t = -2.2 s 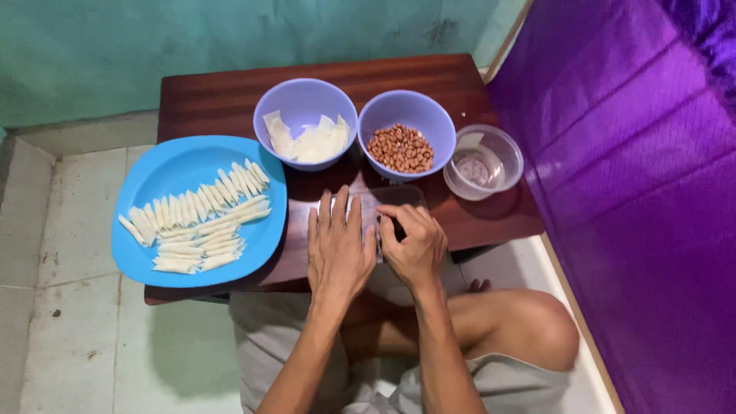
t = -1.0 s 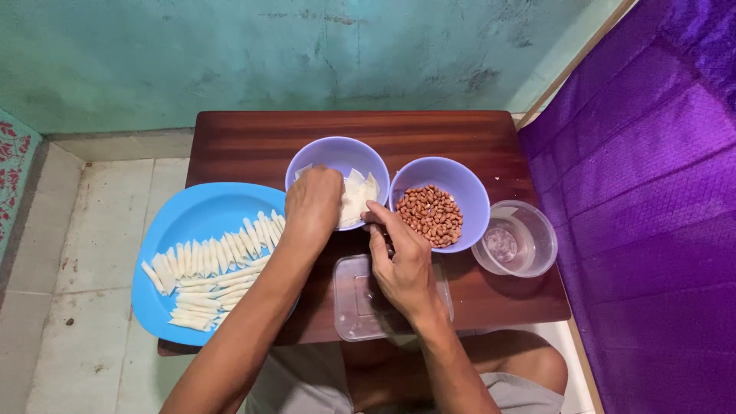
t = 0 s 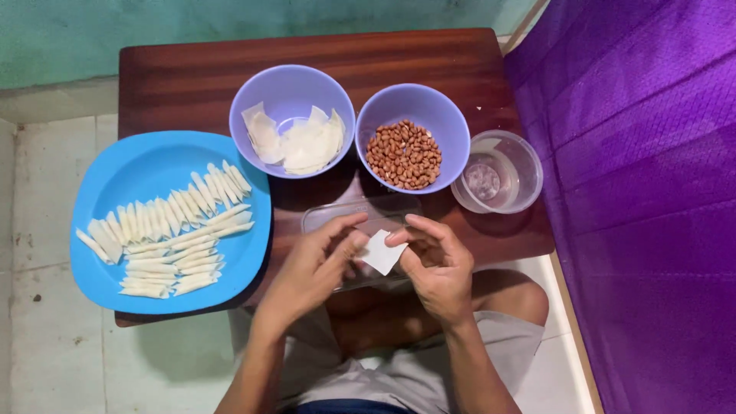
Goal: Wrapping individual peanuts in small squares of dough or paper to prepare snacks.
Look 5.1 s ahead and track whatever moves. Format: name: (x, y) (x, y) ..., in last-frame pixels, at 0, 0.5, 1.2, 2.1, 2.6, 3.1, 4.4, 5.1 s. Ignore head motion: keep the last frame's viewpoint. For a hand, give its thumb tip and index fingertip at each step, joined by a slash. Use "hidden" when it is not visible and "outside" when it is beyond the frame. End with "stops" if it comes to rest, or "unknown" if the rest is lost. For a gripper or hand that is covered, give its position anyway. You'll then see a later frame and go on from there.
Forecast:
left hand: (362, 239)/(370, 212) (373, 232)/(376, 232) (374, 251)/(367, 243) (365, 236)/(363, 245) (363, 233)/(371, 230) (371, 241)/(374, 215) (374, 242)/(376, 245) (370, 239)/(364, 249)
right hand: (396, 249)/(410, 215) (392, 236)/(406, 205) (393, 241)/(401, 211) (391, 241)/(400, 215) (398, 237)/(404, 211) (383, 249)/(390, 211) (395, 239)/(398, 215) (398, 238)/(399, 217)

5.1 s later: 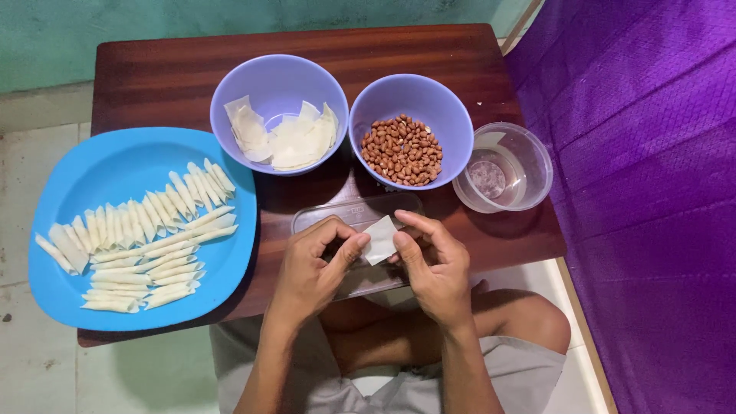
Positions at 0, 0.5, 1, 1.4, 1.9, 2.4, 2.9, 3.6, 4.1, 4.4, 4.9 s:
small white dough wrapper: (379, 239) (385, 243) (384, 243) (378, 239) (365, 244) stops
left hand: (367, 237)/(360, 248) (374, 251)/(366, 251) (374, 254)/(363, 254) (368, 253)/(352, 233) (354, 241)/(359, 230) (360, 197)/(375, 182) (377, 163)/(390, 141) (379, 136)/(396, 118) (379, 139)/(391, 120) (366, 143)/(377, 125) (366, 148)/(378, 133)
right hand: (398, 236)/(398, 212) (395, 240)/(404, 210) (392, 243)/(403, 211) (393, 237)/(399, 208) (376, 247)/(370, 222) (426, 173)/(413, 157) (405, 150)/(394, 141) (416, 165)/(410, 162) (403, 149)/(399, 146) (400, 148)/(391, 149) (418, 133)/(413, 138)

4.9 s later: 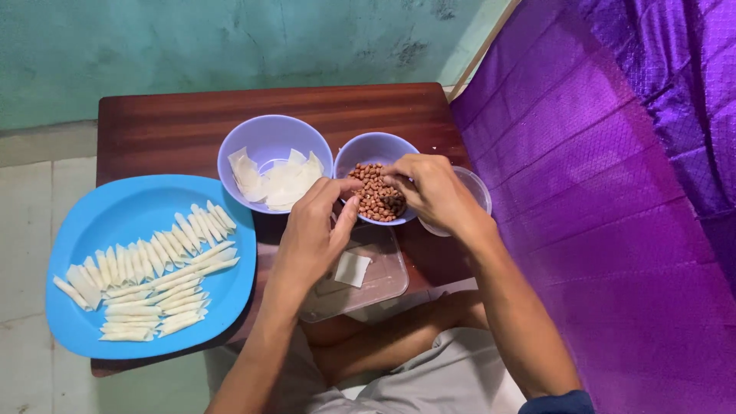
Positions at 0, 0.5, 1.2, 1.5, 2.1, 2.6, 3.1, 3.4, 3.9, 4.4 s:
pinch of peanuts: (385, 177) (364, 277) hidden hidden hidden hidden hidden hidden hidden hidden
left hand: (355, 198)/(362, 186) (350, 290)/(352, 278) (351, 286)/(351, 281) (351, 286)/(350, 280) (352, 283)/(349, 281) (352, 282)/(348, 283) (350, 282)/(350, 274) (351, 279)/(348, 277) stops
right hand: (390, 181)/(387, 184) (369, 283)/(362, 282) (361, 289)/(357, 285) (358, 281)/(354, 280) (359, 280)/(355, 277) (361, 283)/(358, 281) (358, 280)/(356, 278) stops

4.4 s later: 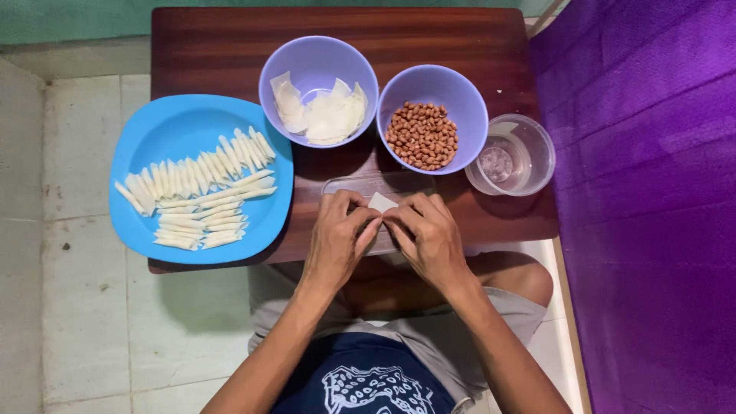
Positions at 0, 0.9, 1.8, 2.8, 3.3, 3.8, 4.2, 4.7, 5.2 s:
small white dough wrapper: (381, 205) (379, 205) (376, 206) (409, 220) (419, 221) (426, 227) (420, 219) stops
left hand: (379, 221)/(378, 219) (379, 220)/(378, 216) (377, 215)/(373, 197) (412, 230)/(410, 220) (420, 229)/(421, 222) (426, 235)/(425, 229) (421, 231)/(417, 226) (416, 229)/(417, 224) (425, 223)/(425, 214)
right hand: (389, 223)/(387, 218) (392, 219)/(394, 220) (388, 209)/(385, 207) (421, 229)/(401, 228) (428, 235)/(420, 225) (429, 228)/(420, 229) (421, 233)/(415, 223) (415, 226)/(415, 213) (423, 220)/(420, 214)

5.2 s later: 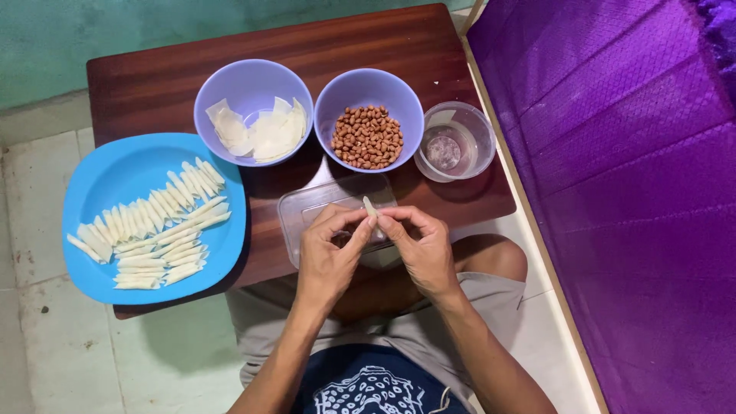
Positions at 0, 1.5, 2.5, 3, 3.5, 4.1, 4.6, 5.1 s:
small white dough wrapper: (370, 210) (437, 200) (508, 210) (510, 214) (491, 208) (493, 211) (492, 214) (472, 236)
left hand: (375, 219)/(374, 210) (440, 208)/(442, 210) (504, 219)/(507, 218) (505, 218)/(507, 222) (493, 211)/(496, 213) (487, 217)/(491, 212) (496, 225)/(491, 214) (481, 253)/(471, 226)
right hand: (375, 217)/(373, 211) (456, 201)/(451, 198) (524, 220)/(527, 210) (530, 229)/(527, 214) (537, 224)/(530, 208) (507, 212)/(507, 208) (508, 228)/(497, 218) (482, 240)/(472, 240)

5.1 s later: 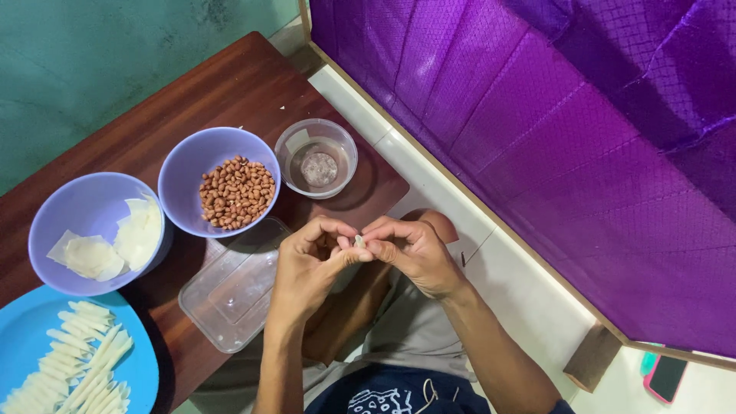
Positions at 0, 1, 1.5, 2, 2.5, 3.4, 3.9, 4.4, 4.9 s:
small white dough wrapper: (359, 241) (369, 229) (215, 300) hidden hidden hidden hidden hidden hidden
left hand: (373, 252)/(356, 232) (351, 229)/(353, 225) (150, 340)/(154, 327) outside/(4, 410) outside/(29, 399) (246, 255)/(248, 243) (258, 251)/(261, 288) (268, 248)/(266, 284) (266, 248)/(270, 280)
right hand: (367, 241)/(361, 244) (379, 238)/(380, 229) (231, 300)/(222, 300) (138, 354)/(140, 354) (139, 354)/(140, 354) (274, 239)/(262, 234) (277, 246)/(289, 249) (277, 244)/(290, 247) (281, 238)/(297, 240)

